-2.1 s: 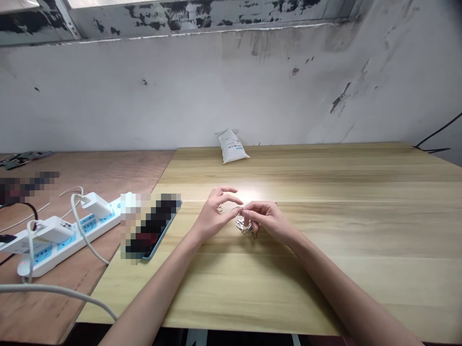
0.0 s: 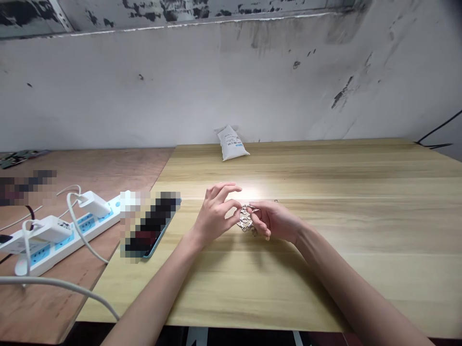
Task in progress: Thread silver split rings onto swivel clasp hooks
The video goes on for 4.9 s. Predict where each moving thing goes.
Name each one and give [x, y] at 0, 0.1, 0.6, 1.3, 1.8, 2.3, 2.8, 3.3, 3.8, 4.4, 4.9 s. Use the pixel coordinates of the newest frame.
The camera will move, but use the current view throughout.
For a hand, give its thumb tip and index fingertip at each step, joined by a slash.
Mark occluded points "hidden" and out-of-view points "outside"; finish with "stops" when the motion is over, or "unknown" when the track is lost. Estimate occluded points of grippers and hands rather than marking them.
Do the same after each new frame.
silver swivel clasp hook: [276, 201] [276, 201] [276, 201] [276, 201] [276, 203] [275, 204] [264, 198] [237, 204] [240, 207] [241, 207] [243, 203]
left hand: [238, 207]/[241, 210] [236, 206]/[239, 208] [238, 209]/[240, 211] [235, 205]/[236, 207] [216, 205]/[219, 209] [215, 204]/[216, 207] [224, 206]/[225, 208] [236, 205]/[238, 205] [238, 208]/[241, 209] [240, 211]/[240, 211] [240, 208]/[243, 212]
right hand: [249, 202]/[248, 213] [255, 191]/[248, 204] [246, 206]/[243, 205] [239, 215]/[235, 219] [249, 205]/[248, 208] [281, 205]/[276, 205] [269, 200]/[268, 203] [242, 207]/[242, 210] [243, 212]/[243, 215] [243, 211]/[241, 213] [243, 206]/[241, 209]

